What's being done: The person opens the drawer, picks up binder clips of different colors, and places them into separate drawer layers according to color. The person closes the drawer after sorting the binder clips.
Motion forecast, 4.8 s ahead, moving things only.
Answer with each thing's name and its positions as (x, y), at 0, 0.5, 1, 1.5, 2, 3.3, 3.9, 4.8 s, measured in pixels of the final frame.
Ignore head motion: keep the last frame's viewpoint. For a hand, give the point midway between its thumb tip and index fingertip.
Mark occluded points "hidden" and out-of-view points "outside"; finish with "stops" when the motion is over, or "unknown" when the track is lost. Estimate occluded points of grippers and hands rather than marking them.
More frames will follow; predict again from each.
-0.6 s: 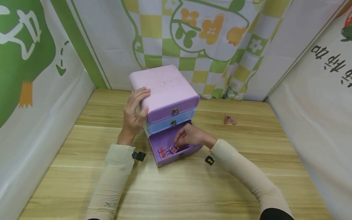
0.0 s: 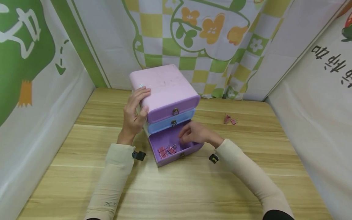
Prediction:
large pink binder clip: (227, 119) (227, 119) (227, 119) (227, 119) (227, 120) (216, 121) (209, 123) (191, 132)
right hand: (176, 139) (198, 129) (219, 118) (229, 114) (226, 116) (214, 119) (209, 118) (191, 126)

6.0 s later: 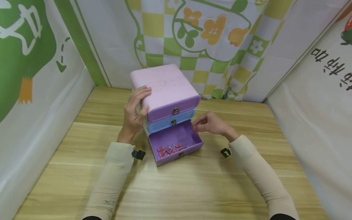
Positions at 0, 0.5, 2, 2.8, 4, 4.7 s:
small pink binder clip: (224, 130) (224, 130) (209, 132) (188, 130) (185, 135) (185, 135)
right hand: (189, 127) (212, 120) (206, 130) (186, 128) (195, 136) (182, 155)

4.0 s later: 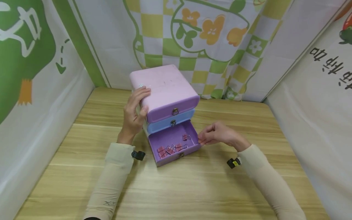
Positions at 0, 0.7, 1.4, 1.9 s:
purple plastic drawer: (175, 144) (175, 144) (176, 144) (173, 137)
right hand: (195, 137) (182, 155) (178, 154) (176, 144)

